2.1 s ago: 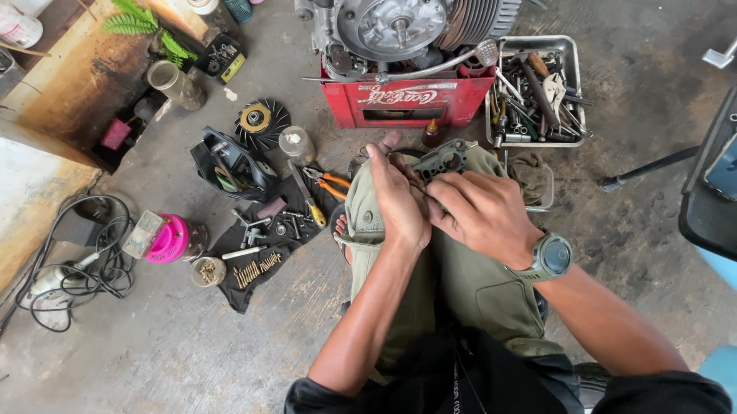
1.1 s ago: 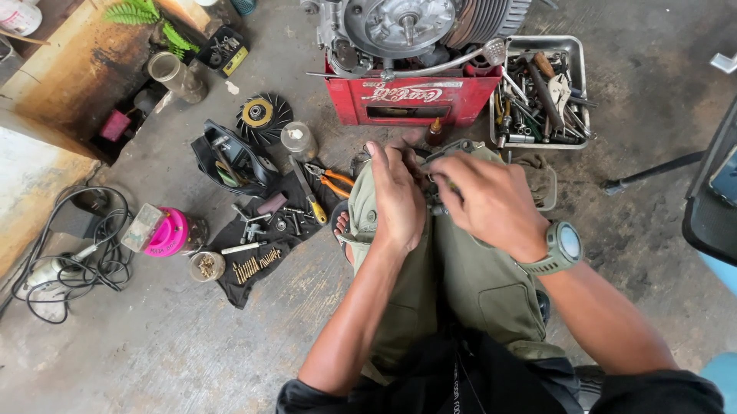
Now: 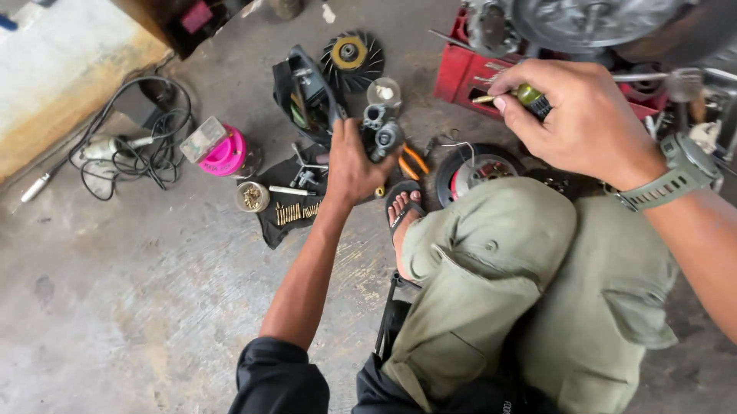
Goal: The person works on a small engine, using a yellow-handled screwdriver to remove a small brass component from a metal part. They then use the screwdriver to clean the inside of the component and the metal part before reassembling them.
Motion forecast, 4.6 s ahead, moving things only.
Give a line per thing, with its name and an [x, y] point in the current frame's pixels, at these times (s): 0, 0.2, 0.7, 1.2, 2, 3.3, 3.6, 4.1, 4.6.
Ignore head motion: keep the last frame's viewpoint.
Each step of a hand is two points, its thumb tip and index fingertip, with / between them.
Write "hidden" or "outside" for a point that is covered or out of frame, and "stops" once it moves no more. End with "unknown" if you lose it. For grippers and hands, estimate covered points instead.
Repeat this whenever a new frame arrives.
grey metal carburetor body: [381, 130] [350, 140] [357, 151] stops
yellow-handled screwdriver: [531, 100] [491, 81] [498, 95] [614, 102] outside outside outside outside outside
long brass jet tube: [485, 99] [453, 84] [461, 97] [553, 93] outside outside outside outside outside
left hand: [401, 151]/[364, 124] [370, 149]/[337, 147] [375, 153]/[342, 160] [363, 108]/[355, 109] outside outside outside outside outside
right hand: [499, 104]/[498, 96] [467, 84]/[465, 81] [474, 99]/[470, 91] [570, 96]/[574, 87] outside outside outside outside outside

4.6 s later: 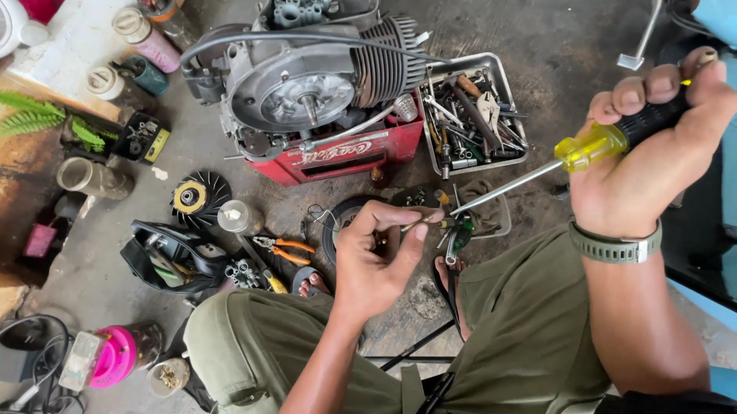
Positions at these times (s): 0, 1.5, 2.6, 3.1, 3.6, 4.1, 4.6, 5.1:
yellow-handled screwdriver: [582, 152] [564, 162] [565, 152] [512, 227] [470, 248] [466, 246] [462, 244] [456, 239]
long brass jet tube: [424, 221] [417, 239] [410, 232] [401, 249] [397, 250] stops
small brass jet: [379, 240] hidden hidden [355, 265] [344, 271] stops
left hand: [424, 226]/[415, 222] [410, 238]/[413, 239] [400, 235]/[400, 235] [387, 252]/[393, 247] [379, 258]/[386, 248] [377, 256]/[382, 245] stops
right hand: [712, 77]/[688, 78] [675, 78]/[661, 78] [695, 84]/[656, 95] [474, 213]/[466, 222] [427, 253]/[428, 234] [424, 253]/[428, 230] [420, 249]/[426, 227] [420, 248]/[422, 227]

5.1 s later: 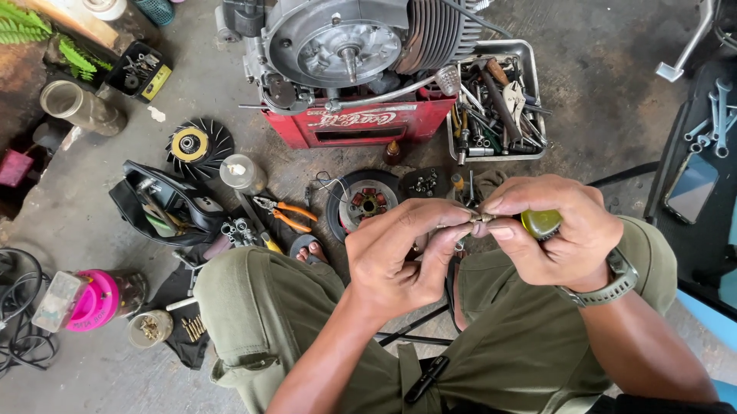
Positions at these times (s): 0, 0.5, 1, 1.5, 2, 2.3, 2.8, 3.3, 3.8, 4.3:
yellow-handled screwdriver: [540, 222] [541, 221] [531, 218] [524, 218] [532, 215] [524, 231] [519, 243] [517, 245] [541, 233] [535, 233]
small brass jet: [416, 244] [417, 245] [419, 247] [422, 253] [404, 233] [404, 235] [408, 239] [407, 242] hidden hidden
left hand: [459, 229]/[462, 215] [464, 230]/[470, 211] [455, 228]/[467, 213] [452, 228]/[461, 212] [440, 217]/[453, 205] [441, 220]/[444, 211] [442, 227]/[450, 219] stops
right hand: [494, 227]/[501, 204] [497, 220]/[510, 200] [492, 220]/[500, 204] [490, 216]/[498, 204] [495, 215]/[492, 199] [474, 221]/[481, 198] [469, 226]/[478, 210] [471, 228]/[478, 213] [484, 239]/[500, 219] [474, 235]/[495, 217]

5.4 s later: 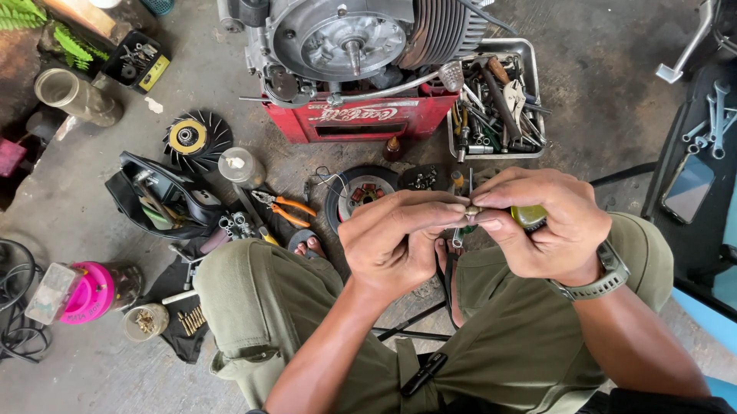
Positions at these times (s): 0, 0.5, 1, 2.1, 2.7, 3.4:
yellow-handled screwdriver: [529, 215] [544, 207] [541, 205] [542, 204] [549, 188] [547, 14]
long brass jet tube: [471, 212] [478, 200] [477, 198] [479, 198] [484, 179] [472, 5]
small brass jet: hidden hidden hidden hidden [393, 170] [344, 72]
left hand: [439, 210]/[458, 214] [453, 207]/[464, 188] [457, 208]/[463, 191] [459, 207]/[467, 188] [410, 173]/[417, 155] [359, 73]/[366, 44]
right hand: [483, 217]/[486, 195] [498, 205]/[499, 183] [493, 207]/[497, 181] [502, 203]/[495, 183] [507, 185]/[506, 165] [493, 5]/outside

